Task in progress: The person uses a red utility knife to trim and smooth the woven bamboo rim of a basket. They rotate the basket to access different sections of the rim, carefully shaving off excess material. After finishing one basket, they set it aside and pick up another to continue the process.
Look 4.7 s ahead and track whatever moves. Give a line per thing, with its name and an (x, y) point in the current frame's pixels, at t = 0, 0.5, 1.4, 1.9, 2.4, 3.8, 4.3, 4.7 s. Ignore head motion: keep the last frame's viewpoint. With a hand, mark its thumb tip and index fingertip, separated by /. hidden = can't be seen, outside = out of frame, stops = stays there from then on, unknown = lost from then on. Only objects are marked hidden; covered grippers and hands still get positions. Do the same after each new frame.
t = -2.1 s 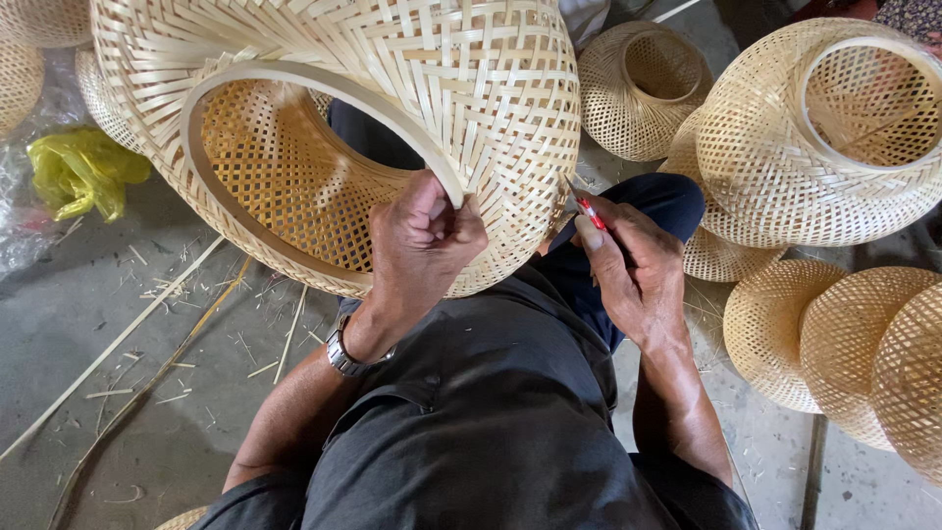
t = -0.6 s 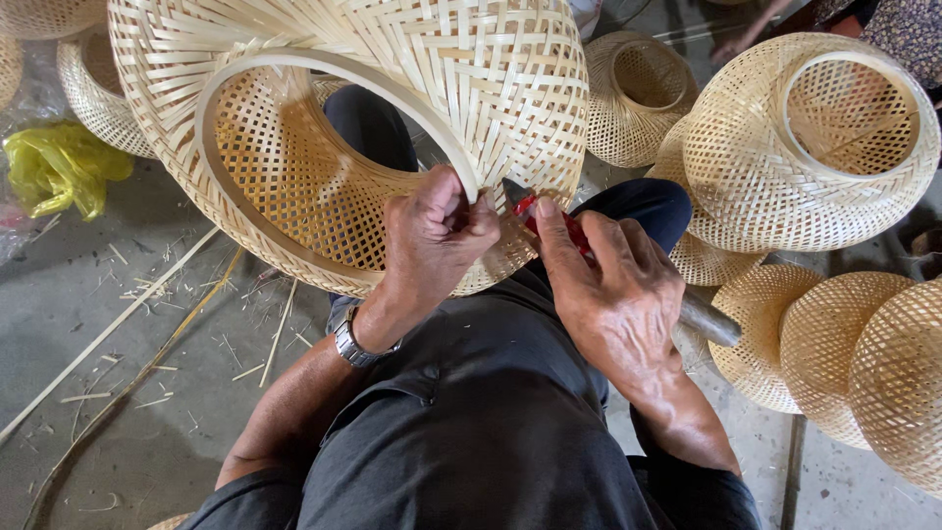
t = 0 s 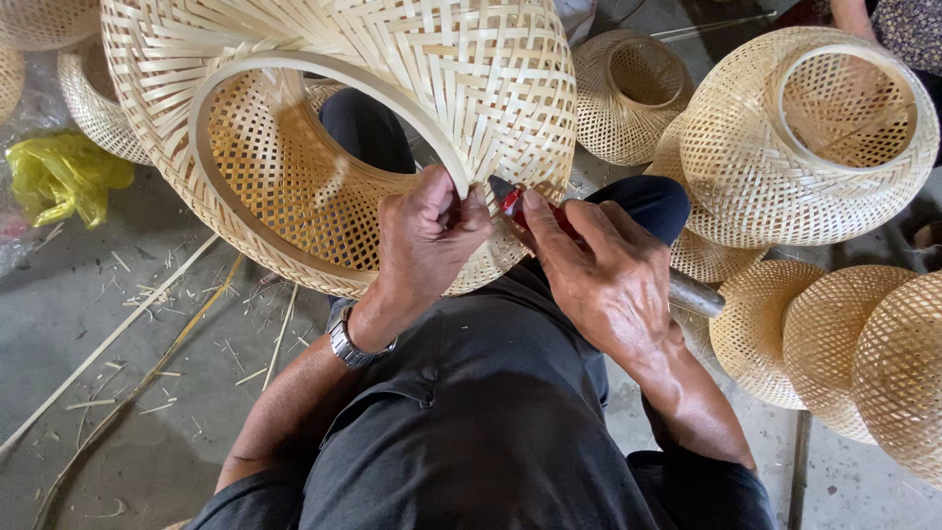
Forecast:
red utility knife: (533, 215) (521, 216) (521, 217) (518, 230) (563, 233) (529, 234) (532, 226) (523, 219)
left hand: (483, 191)/(474, 190) (480, 189)/(471, 189) (475, 200)/(487, 180) (472, 202)/(477, 164) (476, 189)/(472, 170) (474, 209)/(479, 170) (470, 211)/(482, 178) (461, 209)/(473, 180)
right hand: (535, 233)/(533, 192) (523, 243)/(521, 192) (534, 243)/(517, 192) (533, 259)/(520, 217) (524, 235)/(555, 174) (519, 242)/(497, 185) (520, 223)/(497, 186) (533, 201)/(492, 174)

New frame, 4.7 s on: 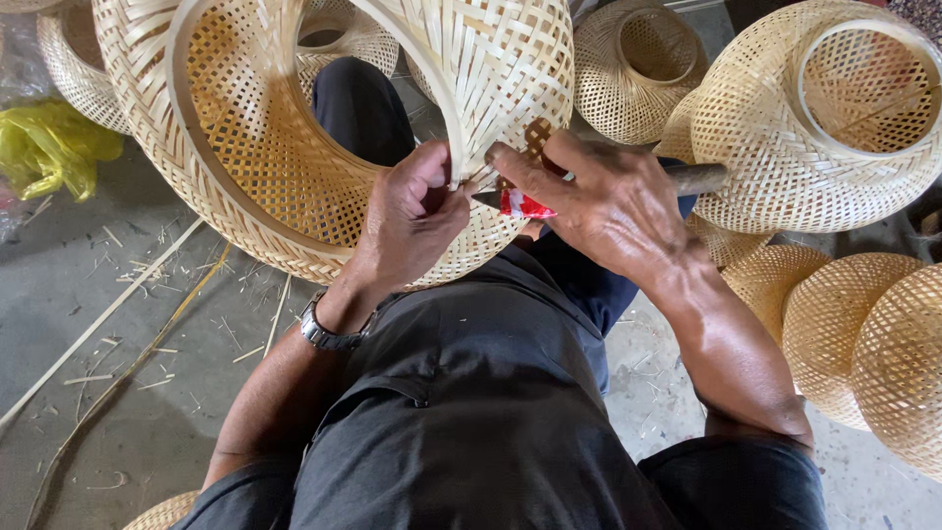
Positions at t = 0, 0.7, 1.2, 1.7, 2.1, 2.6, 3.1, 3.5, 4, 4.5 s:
large woven bamboo basket: (333, 100) (339, 97) (342, 97) (343, 98) (336, 98) (329, 97) (304, 92) (299, 100) stops
red utility knife: (531, 202) (523, 186) (533, 186) (525, 195) (604, 172) (593, 172) (583, 173) (567, 177) (525, 192) (521, 189)
left hand: (466, 190)/(480, 159) (473, 191)/(481, 156) (479, 186)/(488, 157) (470, 194)/(486, 155) (471, 192)/(479, 141) (486, 173)/(479, 145) (479, 175)/(472, 150) (475, 168)/(476, 143) (479, 173)/(479, 154) (481, 175)/(481, 153)
right hand: (541, 183)/(500, 154) (502, 202)/(506, 174) (508, 195)/(502, 170) (517, 216)/(500, 177) (528, 170)/(552, 107) (531, 181)/(550, 129) (543, 158)/(580, 94) (573, 188)/(572, 152) (528, 207)/(538, 158) (519, 206)/(542, 154)

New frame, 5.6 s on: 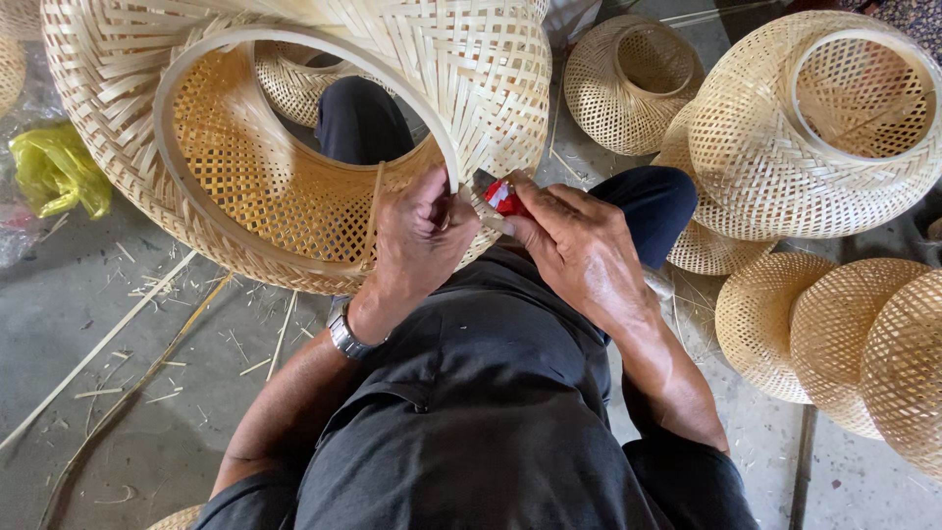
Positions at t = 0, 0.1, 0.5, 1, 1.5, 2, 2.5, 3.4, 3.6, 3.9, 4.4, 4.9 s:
left hand: (464, 197)/(469, 180) (463, 204)/(464, 179) (463, 194)/(453, 201) (463, 194)/(452, 203) (470, 196)/(467, 195) (461, 198)/(451, 204) (461, 198)/(454, 200) (458, 195)/(460, 174) (464, 196)/(466, 172) (461, 194)/(465, 175) (468, 192)/(464, 190) (465, 191)/(463, 186)

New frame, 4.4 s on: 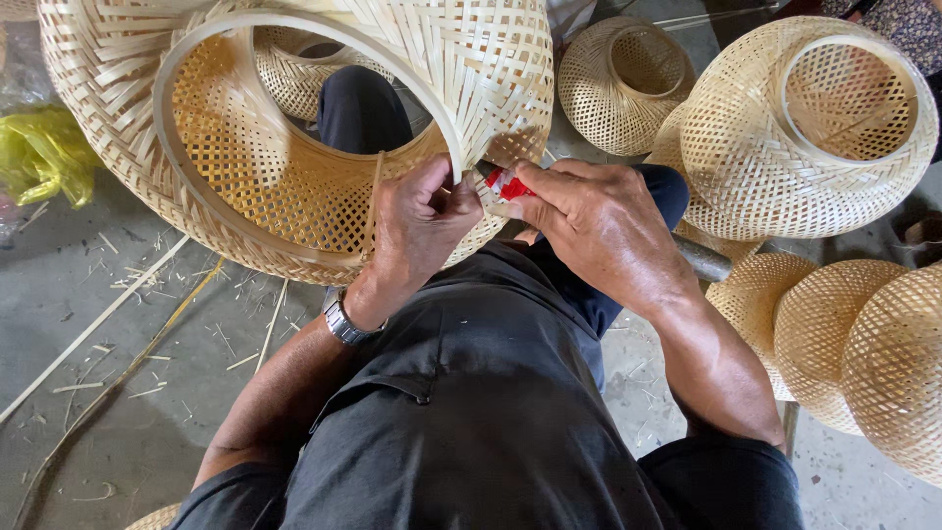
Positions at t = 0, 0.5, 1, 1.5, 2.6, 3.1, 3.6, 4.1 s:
large woven bamboo basket: (296, 112) (297, 109) (302, 109) (297, 107) (276, 102) (275, 100) (287, 96) (291, 96)
red utility knife: (512, 185) (515, 181) (519, 182) (512, 184) (485, 192) (538, 167) (540, 173) (464, 178)
left hand: (473, 180)/(469, 178) (470, 179)/(469, 174) (477, 178)/(467, 179) (471, 178)/(469, 165) (426, 148)/(445, 157) (416, 122)/(415, 166) (435, 128)/(441, 115) (400, 102)/(429, 128)
right hand: (510, 208)/(516, 165) (520, 196)/(511, 164) (517, 202)/(515, 170) (510, 202)/(521, 167) (491, 220)/(505, 168) (528, 184)/(545, 142) (531, 188)/(545, 145) (467, 209)/(473, 152)

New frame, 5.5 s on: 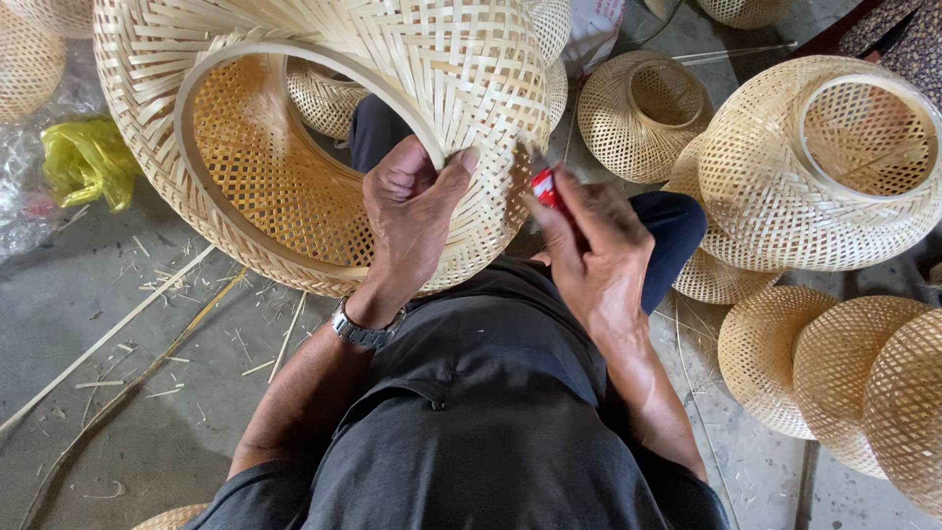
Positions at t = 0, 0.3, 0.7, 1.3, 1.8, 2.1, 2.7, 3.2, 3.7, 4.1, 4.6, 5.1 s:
large woven bamboo basket: (321, 127) (332, 125) (325, 128) (324, 123) (350, 126) (342, 126) (338, 124) (326, 134) stops
red utility knife: (548, 190) (560, 171) (558, 170) (560, 198) (559, 197) (552, 201) (541, 213) (518, 206) (517, 204) (513, 208) (516, 212) (521, 216)
left hand: (469, 157)/(469, 139) (465, 169)/(476, 146) (471, 174)/(478, 156) (481, 178)/(483, 160) (477, 214)/(498, 173) (478, 211)/(481, 192) (484, 202)/(483, 189) (488, 202)/(487, 175) (487, 209)/(490, 185) (485, 209)/(489, 181) (492, 208)/(496, 170) (497, 210)/(502, 168)
right hand: (533, 207)/(555, 170) (561, 181)/(552, 158) (561, 186)/(550, 162) (561, 219)/(572, 173) (552, 214)/(561, 184) (546, 217)/(555, 186) (537, 226)/(544, 185) (529, 230)/(528, 186) (542, 233)/(530, 187) (543, 238)/(524, 191) (539, 234)/(522, 189) (528, 240)/(521, 194)

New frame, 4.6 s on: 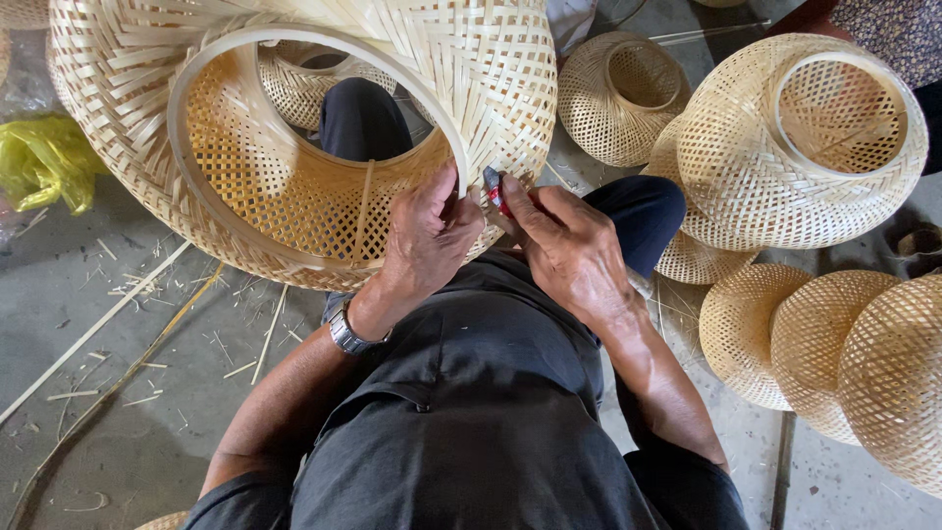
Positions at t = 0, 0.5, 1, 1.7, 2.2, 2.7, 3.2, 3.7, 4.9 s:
large woven bamboo basket: (302, 119) (297, 123) (286, 121) (287, 123) (279, 121) (293, 117) (283, 117) (285, 118) (293, 114)
red utility knife: (499, 200) (504, 204) (482, 189) (492, 203) (470, 189) (484, 203) (479, 209) (489, 206) (585, 186)
left hand: (475, 196)/(478, 157) (480, 199)/(483, 155) (450, 184)/(468, 155) (455, 192)/(473, 163) (441, 181)/(461, 154) (448, 180)/(464, 161) (448, 179)/(465, 155) (451, 179)/(466, 163) (450, 190)/(453, 184)
right hand: (523, 222)/(505, 176) (513, 229)/(503, 181) (510, 246)/(497, 184) (501, 230)/(487, 185) (500, 231)/(486, 182) (519, 250)/(499, 184) (511, 248)/(491, 188) (503, 235)/(492, 184) (594, 190)/(580, 159)

